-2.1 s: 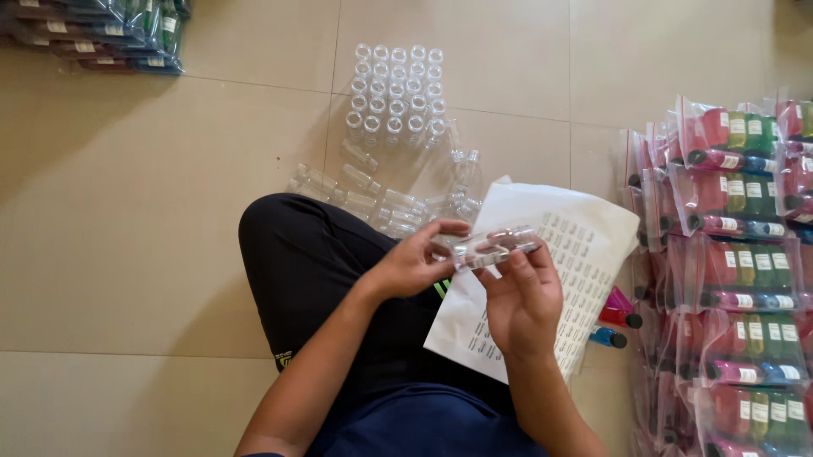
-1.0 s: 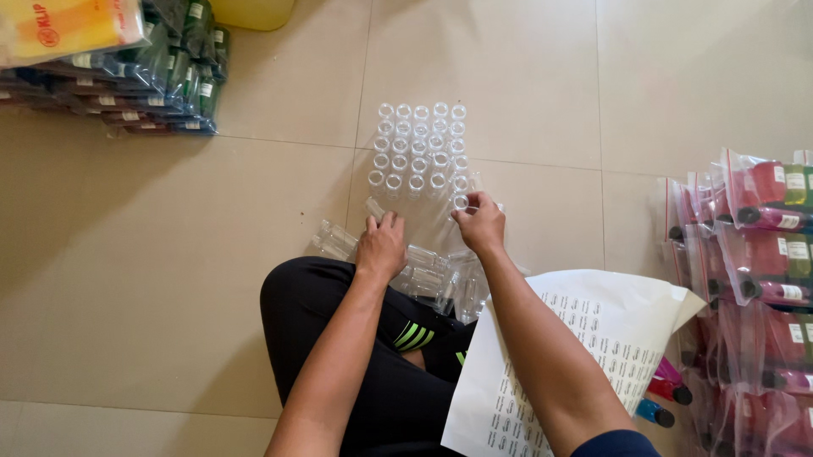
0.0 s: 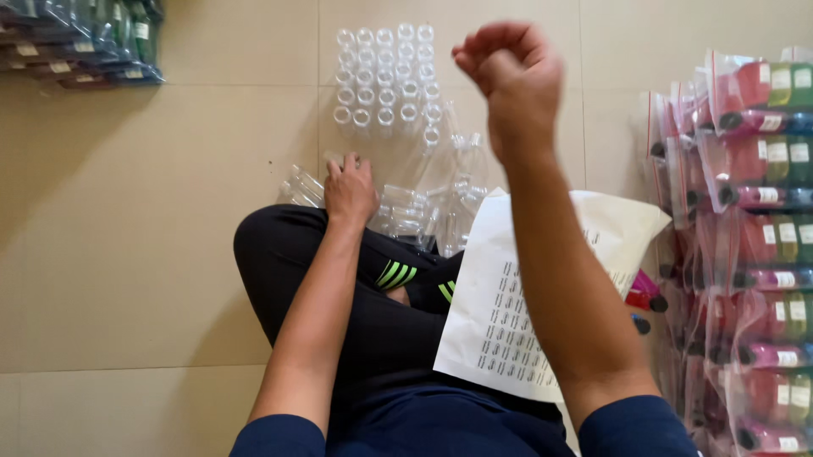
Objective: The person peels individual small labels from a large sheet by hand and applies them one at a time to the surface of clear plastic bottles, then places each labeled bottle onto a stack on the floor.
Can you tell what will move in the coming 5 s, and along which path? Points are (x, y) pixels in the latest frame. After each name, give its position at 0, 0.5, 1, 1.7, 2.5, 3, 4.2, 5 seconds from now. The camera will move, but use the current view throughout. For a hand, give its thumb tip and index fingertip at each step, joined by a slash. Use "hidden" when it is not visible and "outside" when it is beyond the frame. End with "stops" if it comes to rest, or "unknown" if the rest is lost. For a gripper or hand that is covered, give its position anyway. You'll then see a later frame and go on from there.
white label sheet: (540, 292) (540, 292) (553, 300) (559, 296) stops
clear plastic bottle: (343, 165) (454, 243) hidden hidden hidden hidden hidden hidden
left hand: (368, 183)/(366, 167) (454, 221)/(459, 232) (506, 286)/(501, 261) (520, 307)/(503, 271) (521, 300)/(504, 275) (523, 298)/(500, 274) (514, 306)/(502, 278) (528, 306)/(511, 278)
right hand: (482, 65)/(483, 37) (607, 256)/(604, 242) (534, 295)/(536, 286) (536, 299)/(538, 294) (531, 300)/(534, 295) (529, 299)/(533, 296) (526, 300)/(528, 298) (524, 302)/(524, 298)

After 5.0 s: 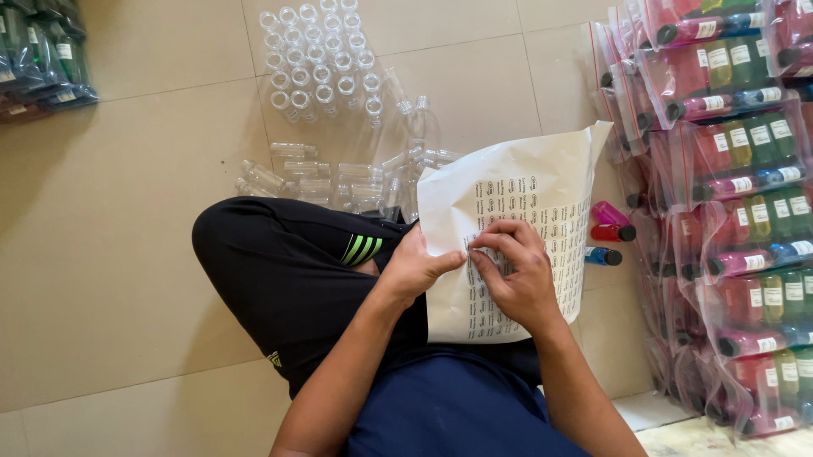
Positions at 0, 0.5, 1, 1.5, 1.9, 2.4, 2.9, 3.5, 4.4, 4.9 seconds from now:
clear plastic bottle: hidden hidden hidden hidden (361, 185) (358, 173) (361, 203) (398, 238) stops
small printed label: hidden hidden hidden (472, 258) (484, 243) (498, 237) (488, 239) (465, 237) (432, 241) (409, 250)
left hand: (478, 253)/(460, 230) (473, 264)/(458, 229) (462, 264)/(448, 227) (458, 264)/(440, 227) (385, 188)/(370, 177) (364, 178)/(360, 164) (355, 205)/(350, 191) (387, 244)/(393, 219) stops
right hand: (473, 250)/(472, 246) (478, 258)/(466, 254) (478, 256)/(465, 256) (472, 251)/(470, 257) (496, 244)/(493, 243) (510, 242)/(513, 229) (491, 237)/(506, 237) (476, 240)/(479, 228) (440, 239)/(443, 234) (414, 244)/(417, 235)

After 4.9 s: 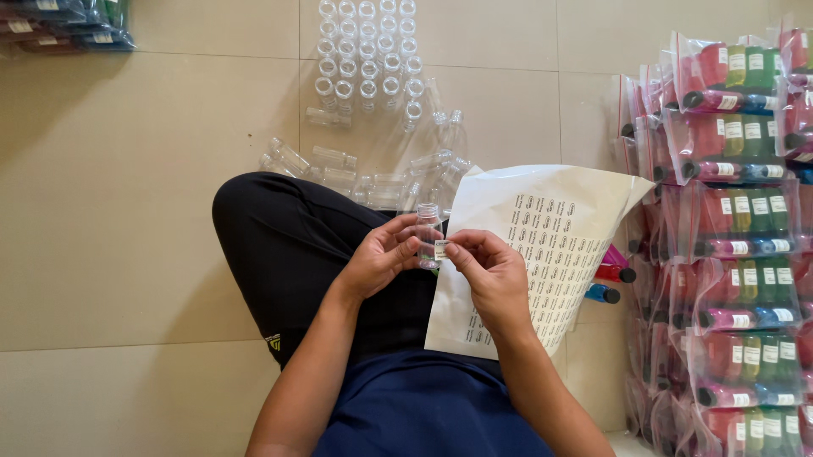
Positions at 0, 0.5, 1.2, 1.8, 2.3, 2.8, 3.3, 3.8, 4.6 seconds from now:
clear plastic bottle: (429, 236) (430, 238) (430, 238) (429, 238) (429, 240) (429, 240) (428, 241) (437, 163) (396, 144)
left hand: (419, 240)/(430, 217) (419, 240)/(432, 218) (418, 241)/(430, 218) (417, 242)/(430, 219) (419, 243)/(431, 219) (418, 242)/(431, 219) (429, 250)/(437, 224) (379, 177)/(387, 162) (335, 147)/(331, 120)
right hand: (447, 244)/(451, 236) (439, 248)/(458, 228) (439, 247)/(462, 238) (436, 246)/(461, 244) (437, 248)/(461, 244) (432, 249)/(455, 241) (440, 246)/(443, 236) (421, 173)/(439, 150) (393, 157)/(398, 133)

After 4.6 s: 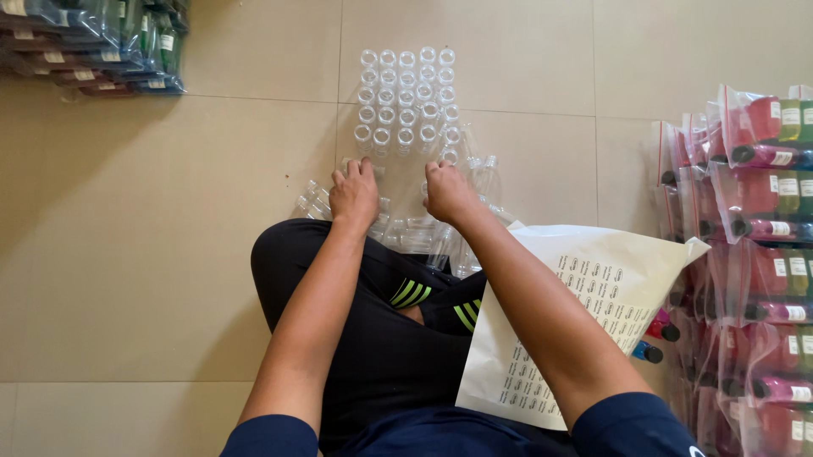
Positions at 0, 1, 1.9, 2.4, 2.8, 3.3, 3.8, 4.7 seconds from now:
white label sheet: (565, 321) (565, 321) (584, 329) (588, 329) (590, 330) (593, 331) (598, 333) (589, 333)
clear plastic bottle: (362, 168) (442, 254) (521, 306) (529, 306) (534, 308) (532, 306) (531, 309) (508, 314)
left hand: (369, 192)/(366, 166) (424, 237)/(433, 253) (543, 332)/(507, 294) (541, 324)/(516, 293) (547, 327)/(524, 296) (547, 325)/(520, 295) (548, 326)/(522, 298) (522, 329)/(507, 302)
right hand: (426, 204)/(432, 181) (607, 316)/(603, 311) (554, 333)/(558, 326) (551, 332)/(557, 327) (552, 333)/(558, 328) (553, 331)/(558, 327) (551, 334)/(556, 328) (553, 336)/(549, 337)

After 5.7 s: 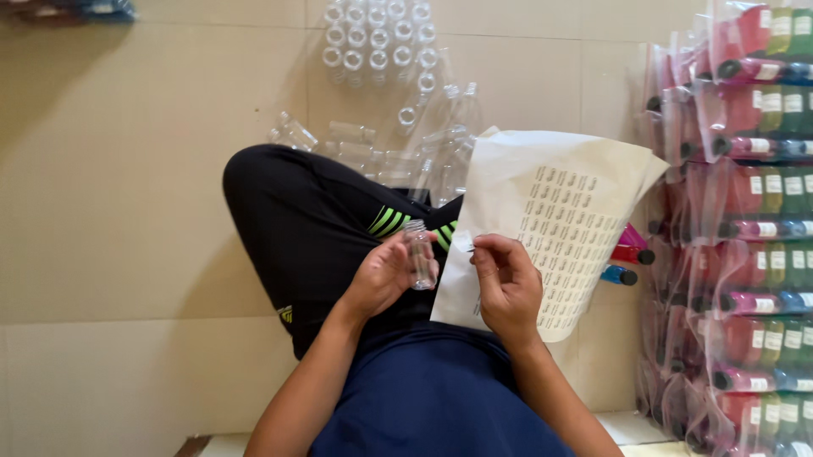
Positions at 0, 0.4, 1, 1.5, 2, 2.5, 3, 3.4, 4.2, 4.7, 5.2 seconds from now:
clear plastic bottle: (419, 255) (429, 238) (431, 229) (432, 230) (431, 231) (431, 231) (430, 230) (427, 227) (421, 224) (412, 222) (432, 237)
small printed label: (466, 245) (458, 231) (441, 243) (438, 244) (437, 245) (436, 245) (436, 244) (433, 238) (427, 232) (416, 224) hidden
left hand: (403, 245)/(432, 234) (411, 226)/(430, 218) (415, 232)/(422, 210) (416, 233)/(424, 211) (416, 234)/(427, 211) (415, 232)/(427, 211) (415, 232)/(426, 211) (409, 229)/(424, 209) (403, 225)/(421, 205) (393, 219)/(412, 201) (429, 234)/(438, 214)
right hand: (480, 247)/(479, 240) (471, 241)/(471, 234) (452, 246)/(451, 242) (452, 245)/(449, 243) (451, 245)/(447, 243) (449, 245)/(445, 245) (446, 249)/(444, 246) (443, 254)/(441, 249) (421, 278)/(418, 243) (413, 279)/(420, 229) (440, 246)/(457, 197)

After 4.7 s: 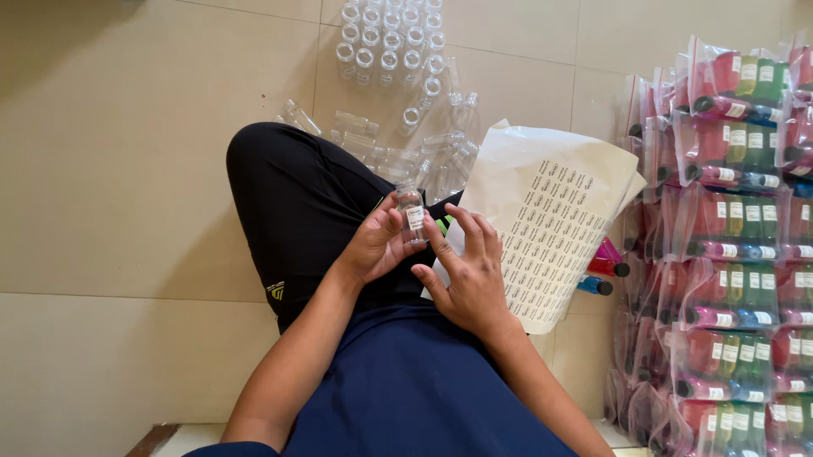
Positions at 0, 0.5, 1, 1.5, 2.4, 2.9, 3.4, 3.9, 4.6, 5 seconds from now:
clear plastic bottle: (409, 122) (409, 122) (409, 122) (394, 99) (340, 74) (342, 73) stops
clear plastic bottle: (412, 216) (432, 229) (476, 104) (442, 74) (376, 80) (373, 85) (369, 82) stops
clear plastic bottle: (356, 124) (356, 124) (356, 124) (356, 124) (356, 124) (356, 124) (356, 124) (356, 124) (361, 104) (426, 222)
left hand: (395, 210)/(413, 196) (428, 228)/(437, 210) (406, 143)/(398, 121) (400, 109)/(391, 94) (342, 82)/(336, 63) (341, 79)/(339, 59) (343, 85)/(333, 63) (347, 96)/(354, 95) (365, 119)/(360, 95) (420, 204)/(437, 213)
right hand: (412, 267)/(423, 218) (440, 236)/(461, 191) (469, 116)/(486, 82) (439, 82)/(439, 60) (374, 90)/(379, 70) (369, 92)/(375, 74) (364, 93)/(370, 72) (377, 72)/(387, 62) (587, 225)/(588, 225) (542, 250)/(538, 248)

